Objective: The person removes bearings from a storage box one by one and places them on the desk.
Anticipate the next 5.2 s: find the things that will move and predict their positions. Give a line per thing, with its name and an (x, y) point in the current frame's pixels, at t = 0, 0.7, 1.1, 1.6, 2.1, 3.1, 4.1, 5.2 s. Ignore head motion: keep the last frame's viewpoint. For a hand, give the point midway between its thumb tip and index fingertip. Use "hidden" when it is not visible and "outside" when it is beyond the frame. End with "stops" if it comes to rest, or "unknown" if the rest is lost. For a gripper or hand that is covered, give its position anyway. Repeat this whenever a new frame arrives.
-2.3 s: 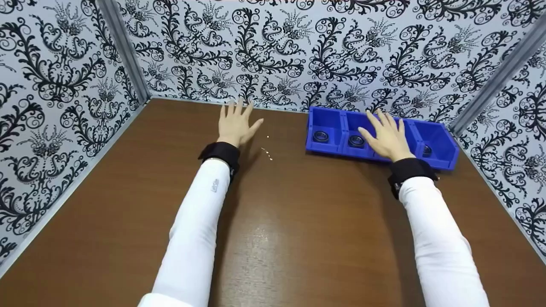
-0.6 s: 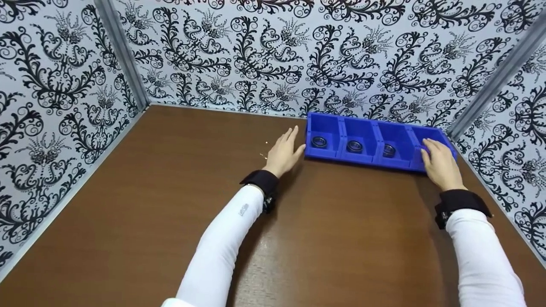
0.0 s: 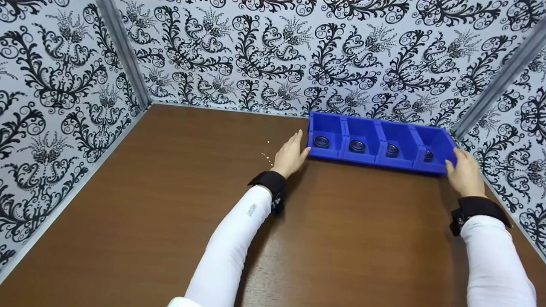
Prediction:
blue four-compartment storage box: (381, 143) (381, 143) (381, 142) (382, 143) (382, 143) (376, 144) (363, 145) (341, 144)
black and silver ball bearing: (427, 155) (427, 155) (427, 155) (427, 155) (427, 155) (422, 156) (409, 156) (389, 156)
left hand: (307, 141) (313, 142) (313, 141) (313, 139) (313, 139) (307, 142) (293, 144) (272, 144)
right hand: (454, 157) (459, 159) (459, 158) (460, 157) (461, 157) (457, 159) (442, 159) (420, 158)

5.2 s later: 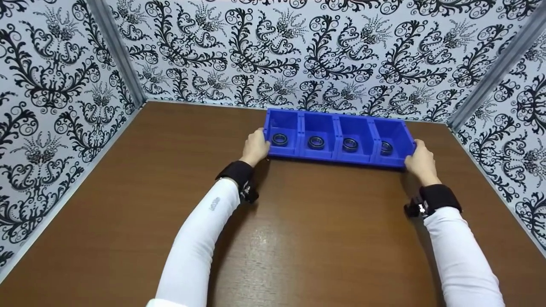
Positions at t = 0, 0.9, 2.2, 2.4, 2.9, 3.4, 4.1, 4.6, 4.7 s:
blue four-compartment storage box: (338, 138) (322, 140) (305, 147) (303, 148) (300, 152) (298, 155) stops
black and silver ball bearing: (386, 148) (371, 149) (356, 157) (355, 158) (353, 161) (351, 165) stops
left hand: (269, 139) (251, 139) (230, 147) (228, 148) (223, 152) (220, 156) (217, 161) stops
right hand: (416, 150) (400, 151) (384, 159) (383, 161) (381, 165) (380, 169) stops

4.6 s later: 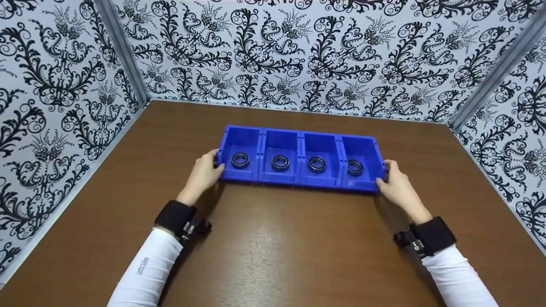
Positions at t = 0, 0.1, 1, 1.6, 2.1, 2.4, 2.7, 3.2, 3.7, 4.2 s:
right hand: (383, 172) (382, 172) (380, 170) (371, 167) (362, 166) (359, 166) (356, 167) (355, 168) (352, 168) (350, 169)

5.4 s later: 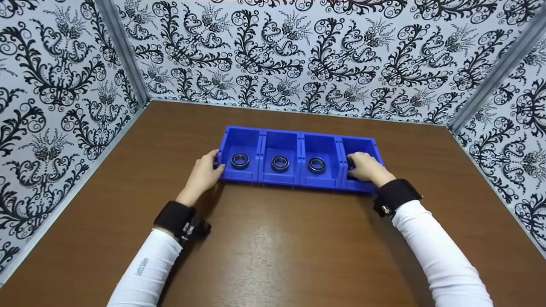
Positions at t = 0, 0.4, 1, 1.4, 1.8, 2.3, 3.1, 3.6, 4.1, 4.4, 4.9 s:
black and silver ball bearing: (353, 165) (353, 166) (353, 165) (354, 164) (354, 163) (356, 161) (357, 157) (359, 154) stops
right hand: (347, 170) (347, 172) (349, 172) (352, 168) (351, 166) (352, 164) (353, 160) stops

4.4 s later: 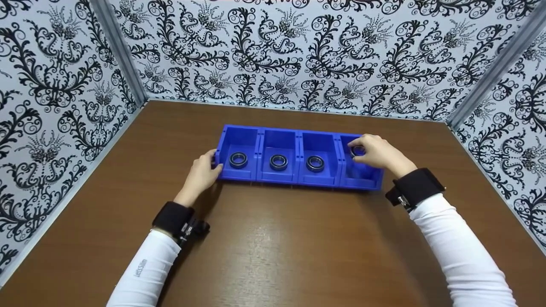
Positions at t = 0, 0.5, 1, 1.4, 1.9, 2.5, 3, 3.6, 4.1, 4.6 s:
black and silver ball bearing: (358, 151) (359, 152) (361, 153) (362, 154) (365, 157) (367, 165) (369, 173) (369, 183) (370, 193) (371, 201)
right hand: (352, 155) (353, 156) (354, 157) (355, 159) (358, 163) (359, 170) (361, 178) (360, 187) (363, 197) (363, 208)

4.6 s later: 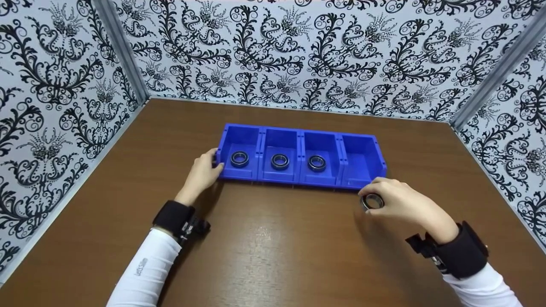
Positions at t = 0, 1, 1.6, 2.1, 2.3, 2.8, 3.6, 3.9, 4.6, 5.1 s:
black and silver ball bearing: (373, 202) (372, 218) (373, 228) (372, 233) stops
right hand: (365, 208) (365, 227) (365, 237) (365, 242) (365, 243) (364, 244) (363, 244) (363, 244) (362, 244) (364, 240)

